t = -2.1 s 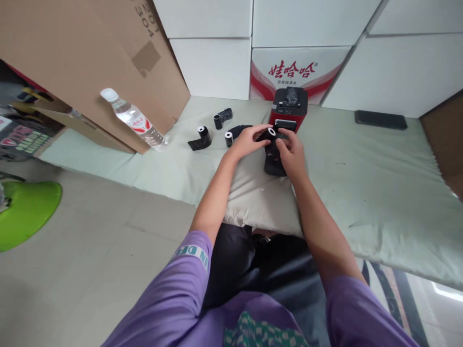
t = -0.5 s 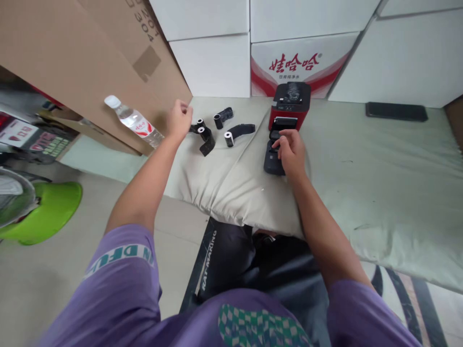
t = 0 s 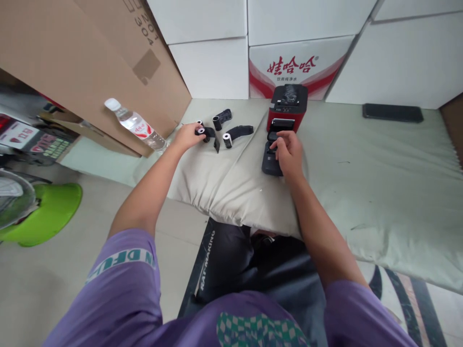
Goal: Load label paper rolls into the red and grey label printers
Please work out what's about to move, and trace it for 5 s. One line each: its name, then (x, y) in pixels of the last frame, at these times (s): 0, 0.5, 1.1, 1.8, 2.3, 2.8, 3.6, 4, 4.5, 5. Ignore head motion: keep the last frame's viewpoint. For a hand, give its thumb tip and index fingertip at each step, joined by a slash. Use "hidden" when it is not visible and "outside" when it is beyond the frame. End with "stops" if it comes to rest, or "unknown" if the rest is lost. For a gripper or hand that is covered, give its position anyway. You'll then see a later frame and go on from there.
black label paper roll: (204, 134) (193, 136) (199, 126) (258, 131) (275, 141) (279, 142) (278, 148) stops
left hand: (204, 137)/(204, 131) (198, 132)/(195, 132) (195, 108)/(214, 111) (264, 110)/(271, 129) (277, 137)/(275, 140) (278, 142)/(279, 139) (274, 153)/(278, 148) (274, 153)/(279, 148) (274, 149)/(277, 151) (278, 153)/(274, 151)
right hand: (276, 136)/(276, 137) (329, 129)/(318, 137) (324, 129)/(315, 138) (284, 134)/(284, 137) (274, 143)/(275, 139) (278, 140)/(281, 139) (280, 153)/(278, 147) (279, 153)/(278, 148) (279, 149)/(280, 149) (299, 125)/(291, 122)

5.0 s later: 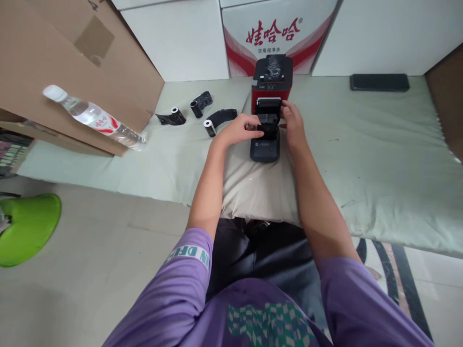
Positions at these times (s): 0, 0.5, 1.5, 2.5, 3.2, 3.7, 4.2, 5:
grey portable label printer: (265, 145) (264, 144) (261, 145) (307, 106) (306, 95) stops
red and black label printer: (272, 82) (272, 82) (272, 82) (272, 82) (271, 84) (268, 74) (273, 128) (269, 132)
left hand: (265, 136)/(261, 135) (257, 111)/(255, 116) (258, 136)/(260, 128) (256, 125)/(259, 125) (253, 85)/(250, 80) (251, 86)/(256, 73) (257, 132)/(261, 116) (250, 137)/(252, 114)
right hand: (285, 102)/(277, 100) (266, 124)/(261, 119) (268, 127)/(265, 118) (294, 126)/(343, 101) (285, 87)/(299, 71) (275, 98)/(295, 68) (283, 147)/(301, 119) (296, 134)/(297, 122)

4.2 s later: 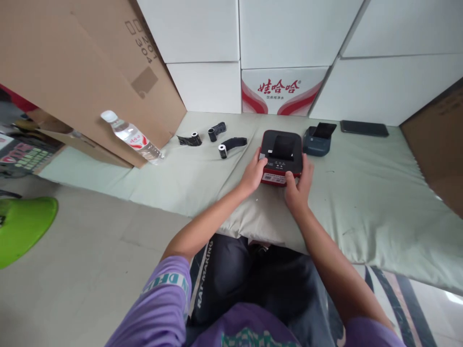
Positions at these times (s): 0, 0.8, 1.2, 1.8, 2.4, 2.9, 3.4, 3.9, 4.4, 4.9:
black label paper roll: hidden hidden (276, 154) hidden hidden (281, 154) (283, 153) (292, 142) (315, 117) (272, 157)
left hand: (265, 158)/(268, 145) (258, 161)/(260, 143) (257, 158)/(261, 144) (254, 151)/(260, 146) (257, 153)/(261, 147) (259, 153)/(262, 146) (259, 153)/(262, 147) (259, 153)/(261, 147) (259, 153)/(261, 147) (250, 150)/(252, 148)
right hand: (287, 172)/(301, 151) (298, 163)/(298, 153) (299, 161)/(295, 155) unknown

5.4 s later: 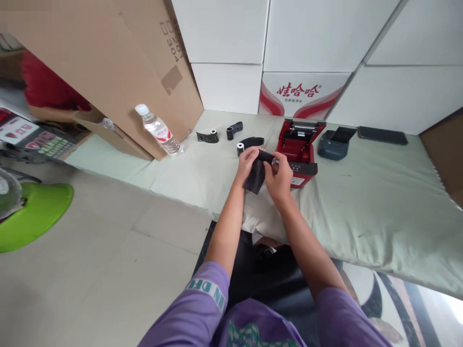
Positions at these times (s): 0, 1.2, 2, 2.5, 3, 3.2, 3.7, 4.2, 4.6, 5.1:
black label paper roll: (240, 148) (240, 148) (240, 148) (240, 148) (240, 148) (241, 148) (243, 141) (246, 130) (295, 137) (297, 155)
black label paper roll: (265, 157) (265, 159) (216, 130) (225, 141) stops
left hand: (258, 148)/(262, 154) (260, 155)/(262, 153) (218, 135)/(216, 125) (227, 146)/(228, 141) (239, 144)/(237, 138) (242, 151)/(241, 144) unknown
right hand: (266, 163)/(268, 155) (265, 167)/(268, 156) (250, 173)/(253, 162) (250, 172)/(249, 164) (250, 172)/(249, 163) (250, 172)/(249, 164) (250, 171)/(249, 165) (249, 173)/(247, 168) (247, 174)/(244, 169) (245, 175)/(242, 171)

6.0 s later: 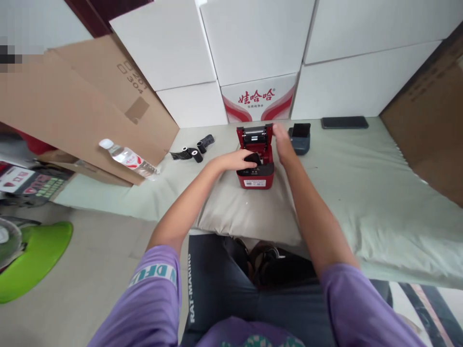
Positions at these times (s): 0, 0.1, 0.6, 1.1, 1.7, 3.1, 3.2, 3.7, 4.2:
left hand: (256, 166)/(259, 163) (253, 162)/(256, 162) (248, 159)/(249, 160) (252, 156)/(251, 160) (252, 154)/(252, 159) (241, 157)/(241, 145) (241, 157)/(242, 145) (243, 157)/(243, 145) (248, 158)/(246, 159)
right hand: (274, 123)/(272, 125) (269, 123)/(266, 129) (269, 143)/(265, 144) (268, 155)/(268, 138) (268, 157)/(268, 139) (270, 155)/(269, 141) (270, 154)/(269, 141) (267, 155)/(269, 140) (271, 152)/(271, 141)

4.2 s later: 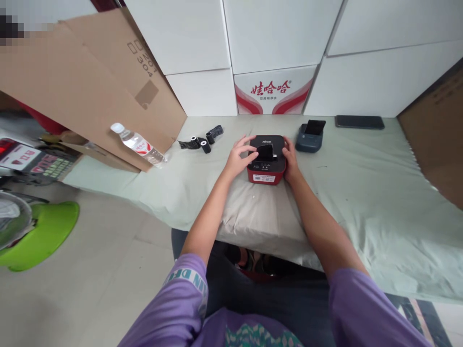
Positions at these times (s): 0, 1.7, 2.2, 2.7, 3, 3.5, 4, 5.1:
grey portable label printer: (310, 139) (310, 139) (310, 139) (309, 139) (308, 140) (267, 155) (265, 165) (265, 169)
red and black label printer: (266, 159) (267, 114) (267, 123) stops
right hand: (282, 148)/(283, 137) (273, 123)/(279, 110) (265, 128)/(278, 114) (300, 142)/(336, 131) (295, 151)/(320, 137) (255, 169)/(280, 144) (254, 179)/(269, 149) (271, 159)/(273, 151)

